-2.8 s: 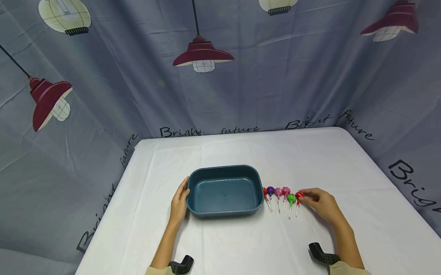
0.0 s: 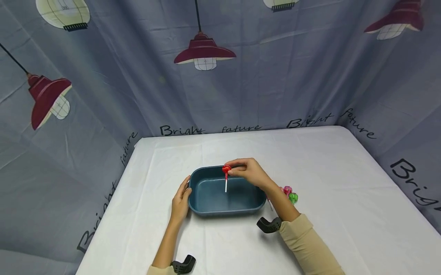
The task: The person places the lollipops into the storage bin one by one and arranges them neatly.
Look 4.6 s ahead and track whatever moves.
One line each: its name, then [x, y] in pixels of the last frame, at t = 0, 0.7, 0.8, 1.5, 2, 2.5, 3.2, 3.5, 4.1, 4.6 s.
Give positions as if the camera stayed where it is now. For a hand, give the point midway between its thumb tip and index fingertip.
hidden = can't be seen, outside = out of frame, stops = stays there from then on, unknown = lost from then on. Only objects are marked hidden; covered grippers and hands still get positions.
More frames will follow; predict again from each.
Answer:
red lollipop: [226, 173] [201, 186] stops
right hand: [233, 169] [207, 183] [207, 185] [207, 187] [207, 187] [213, 184] [249, 166] [270, 164] [300, 173] [305, 185]

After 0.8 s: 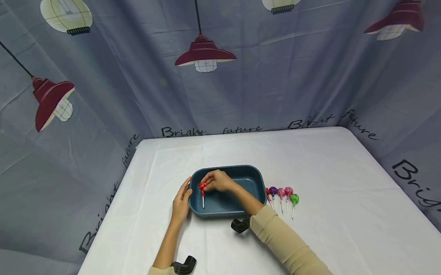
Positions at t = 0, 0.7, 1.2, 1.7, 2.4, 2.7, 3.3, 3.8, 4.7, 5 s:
right hand: [208, 186] [207, 188] [208, 188] [214, 185] [250, 167] [270, 165] [301, 174] [306, 186] [300, 197] [300, 198]

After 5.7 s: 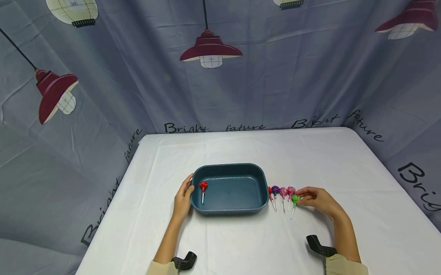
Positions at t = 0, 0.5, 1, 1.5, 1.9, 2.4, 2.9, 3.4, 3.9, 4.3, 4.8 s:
green lollipop: [296, 202] [295, 202] [295, 196] [280, 185] [258, 173] [227, 171] [210, 178] [210, 185] stops
right hand: [302, 198] [302, 198] [301, 192] [287, 180] [265, 170] [233, 167] [216, 175] [215, 181] [215, 183] [216, 181] [226, 180]

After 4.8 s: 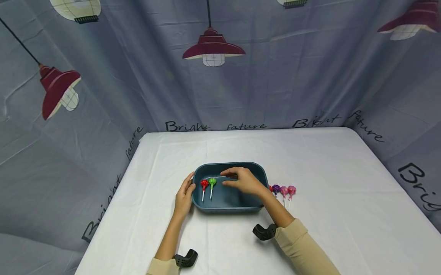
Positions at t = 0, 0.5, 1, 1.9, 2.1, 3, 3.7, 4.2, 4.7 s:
pink lollipop: [291, 192] [291, 192] [291, 192] [291, 192] [291, 192] [293, 190] [269, 171] [242, 173] [224, 175]
right hand: [227, 179] [259, 165] [295, 171] [295, 189] [295, 189] [297, 187] [274, 169] [246, 170] [229, 173]

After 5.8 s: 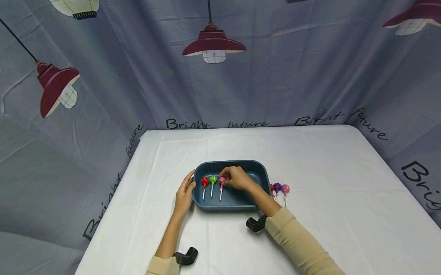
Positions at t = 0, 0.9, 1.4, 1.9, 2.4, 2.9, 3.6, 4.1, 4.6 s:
right hand: [226, 180] [225, 180] [225, 180] [224, 181] [228, 178] [250, 171] [293, 174] [292, 185] [290, 189]

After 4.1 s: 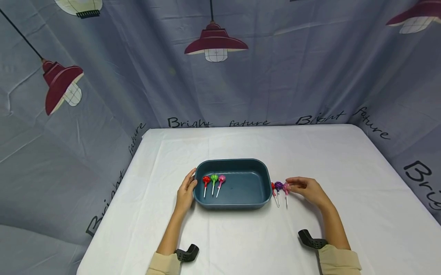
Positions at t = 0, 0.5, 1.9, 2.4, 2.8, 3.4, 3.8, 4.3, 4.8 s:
pink lollipop: [287, 190] [287, 191] [288, 188] [280, 174] [261, 171] [238, 172] [231, 174] [232, 178] [231, 180]
right hand: [293, 184] [292, 187] [292, 184] [286, 171] [266, 167] [243, 169] [235, 171] [236, 175] [235, 177]

